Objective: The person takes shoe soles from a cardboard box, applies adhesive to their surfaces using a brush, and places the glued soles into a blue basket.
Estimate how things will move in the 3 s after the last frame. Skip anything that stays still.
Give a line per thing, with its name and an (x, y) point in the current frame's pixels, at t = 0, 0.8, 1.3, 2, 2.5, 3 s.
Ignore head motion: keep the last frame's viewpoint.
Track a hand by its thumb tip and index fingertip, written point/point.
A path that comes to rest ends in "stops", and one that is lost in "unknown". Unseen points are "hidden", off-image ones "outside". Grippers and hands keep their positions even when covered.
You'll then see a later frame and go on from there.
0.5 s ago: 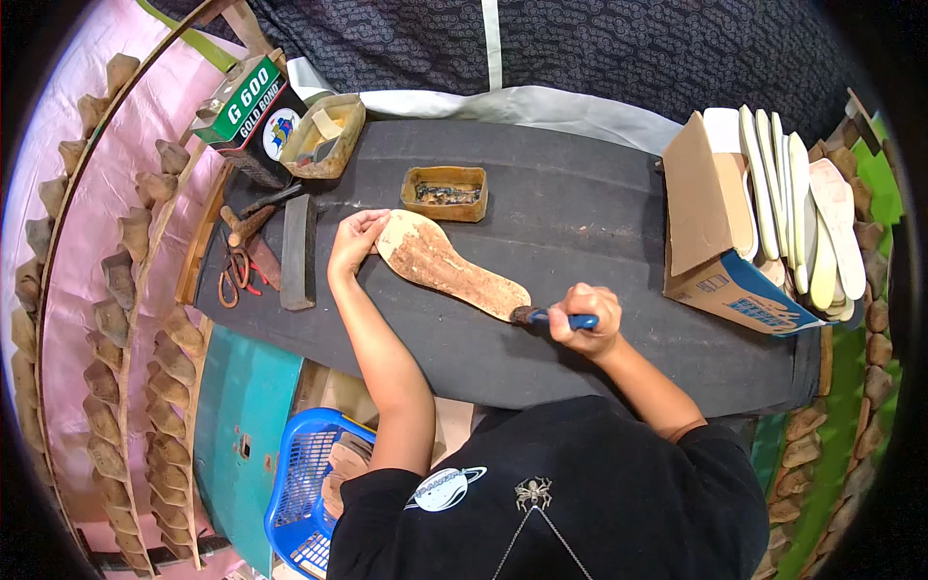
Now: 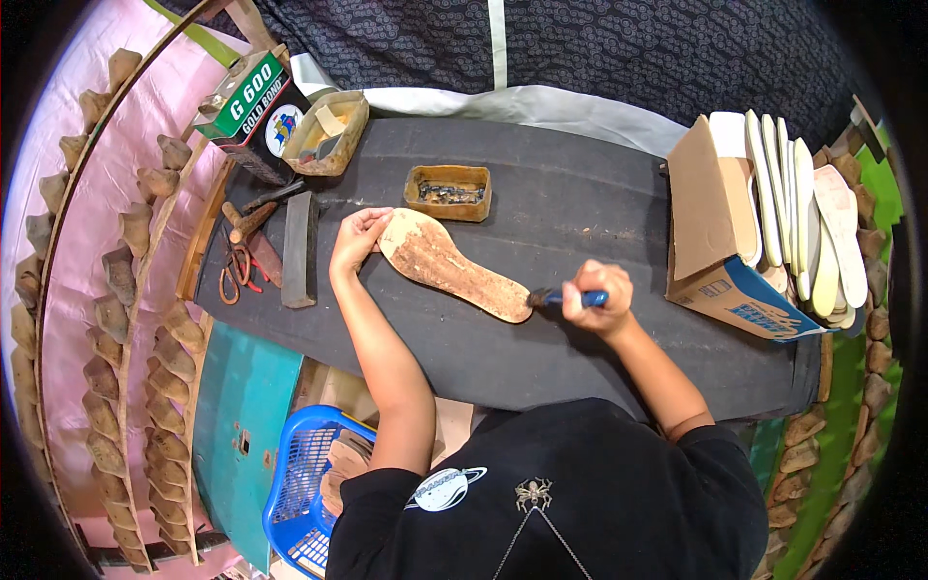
brown and tan shoe sole: (451, 270) (452, 266) (453, 273) (445, 266) (395, 371) (338, 528)
blue-handled brush: (567, 297) (568, 243) (470, 172) (469, 184) stops
left hand: (389, 216)/(392, 213) (389, 214)/(393, 212) (391, 221)/(396, 218) (386, 208)/(388, 199) (330, 304)/(331, 283) (276, 499)/(270, 484)
right hand: (565, 282)/(582, 289) (553, 227)/(572, 236) (476, 158)/(483, 154) (517, 167)/(521, 160) (363, 264)/(366, 269) (285, 491)/(294, 483)

